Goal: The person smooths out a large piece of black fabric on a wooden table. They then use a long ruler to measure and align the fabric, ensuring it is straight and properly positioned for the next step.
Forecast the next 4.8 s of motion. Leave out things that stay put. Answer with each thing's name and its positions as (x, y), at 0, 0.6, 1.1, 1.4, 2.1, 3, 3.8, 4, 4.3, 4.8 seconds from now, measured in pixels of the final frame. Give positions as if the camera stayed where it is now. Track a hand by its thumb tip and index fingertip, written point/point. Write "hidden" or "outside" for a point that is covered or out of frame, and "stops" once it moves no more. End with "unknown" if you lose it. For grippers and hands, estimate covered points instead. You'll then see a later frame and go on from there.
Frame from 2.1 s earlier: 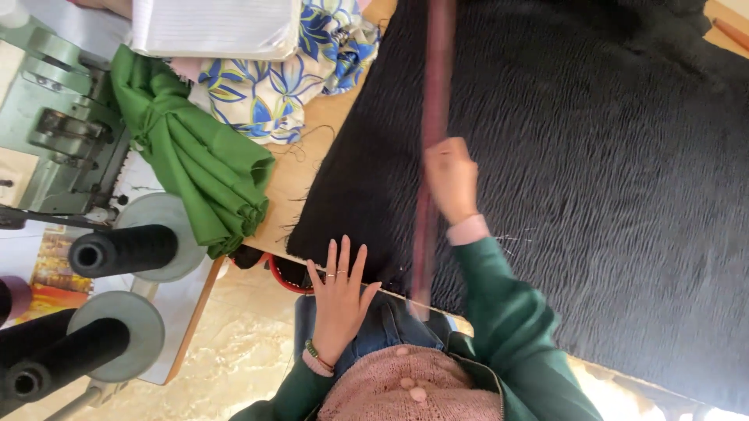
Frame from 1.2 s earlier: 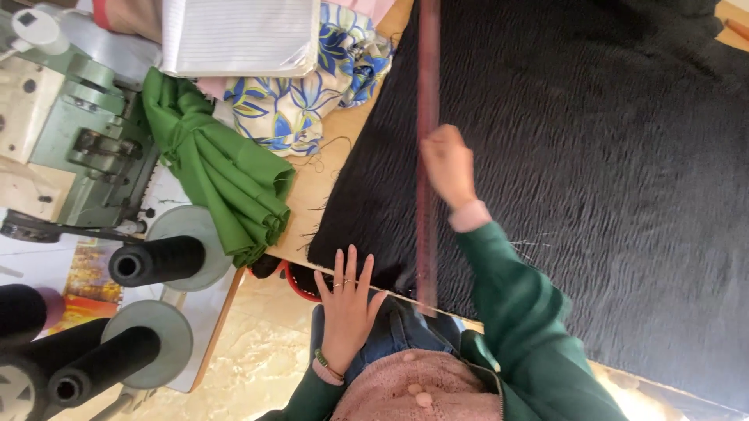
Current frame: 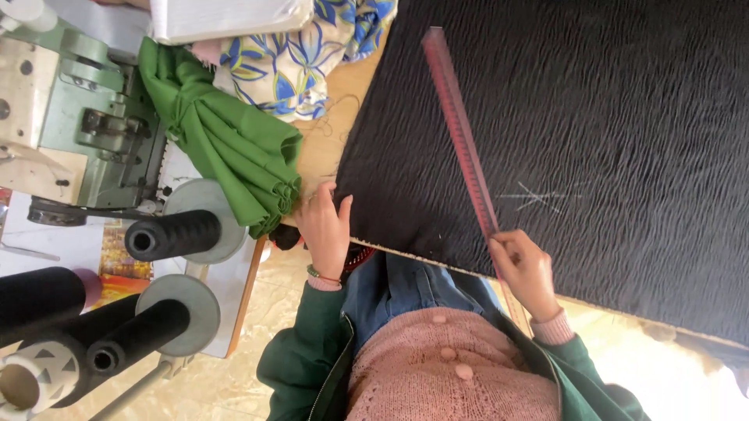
long translucent red ruler: (476, 187) (480, 200) (596, 253) (694, 313) outside outside outside outside outside outside
left hand: (350, 197)/(333, 189) (477, 239)/(477, 201) (527, 261)/(531, 220) (659, 328)/(680, 291) outside outside outside outside outside outside
right hand: (492, 244)/(494, 237) (499, 268)/(506, 275) (592, 324)/(598, 329) (683, 382)/(686, 380) outside outside outside outside outside outside

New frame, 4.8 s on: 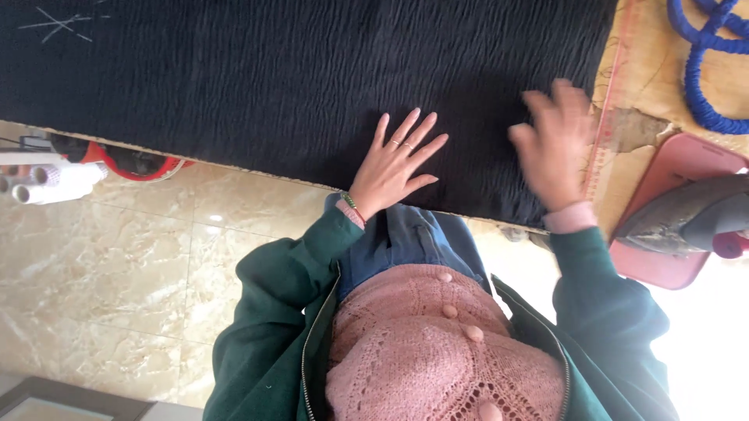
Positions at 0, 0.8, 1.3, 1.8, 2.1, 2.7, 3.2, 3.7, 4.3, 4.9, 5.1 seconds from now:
long translucent red ruler: (616, 70) (616, 70) (616, 70) (616, 70) (616, 70) (616, 70) (616, 70) (616, 70) (616, 70) (616, 38) (609, 68)
large black crinkled fabric: (316, 82) (316, 82) (316, 82) (312, 54) (316, 58) (297, 70) (293, 63) (290, 66) (283, 58) (283, 47) (283, 47)
left hand: (440, 180)/(451, 138) (469, 190)/(482, 146) (472, 188)/(485, 147) (472, 188)/(485, 147) (473, 190)/(486, 148) (453, 169)/(452, 122) (429, 136)/(415, 87) (488, 188)/(498, 142) (453, 155)/(445, 106) (437, 142)/(426, 96) (437, 142)/(424, 96)
right hand: (518, 129)/(530, 97) (551, 149)/(576, 149) (550, 159)/(578, 149) (556, 170)/(589, 149) (551, 190)/(578, 156) (549, 201)/(566, 188) (517, 205)/(531, 196) (520, 213)/(532, 205) (553, 184)/(569, 171) (580, 174)/(602, 167) (585, 173)/(615, 160)

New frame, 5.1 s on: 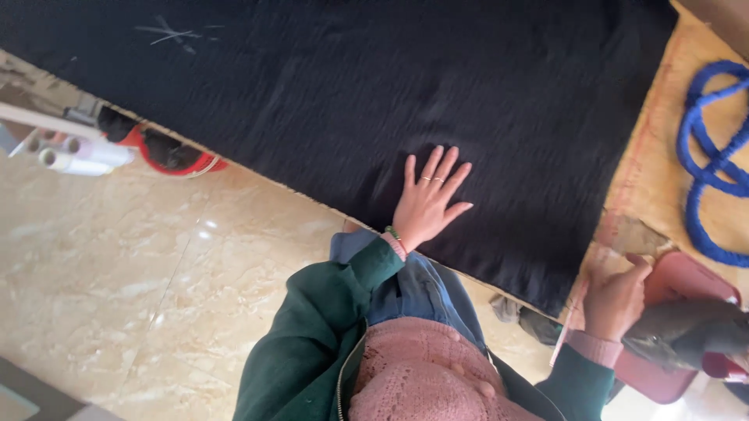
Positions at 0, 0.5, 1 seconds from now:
long translucent red ruler: (631, 178) (634, 228) (285, 107)
left hand: (471, 204)/(469, 162) (476, 207)/(475, 168) (282, 219)/(277, 188)
right hand: (595, 264)/(625, 258) (604, 298)/(593, 305) (355, 206)/(353, 200)

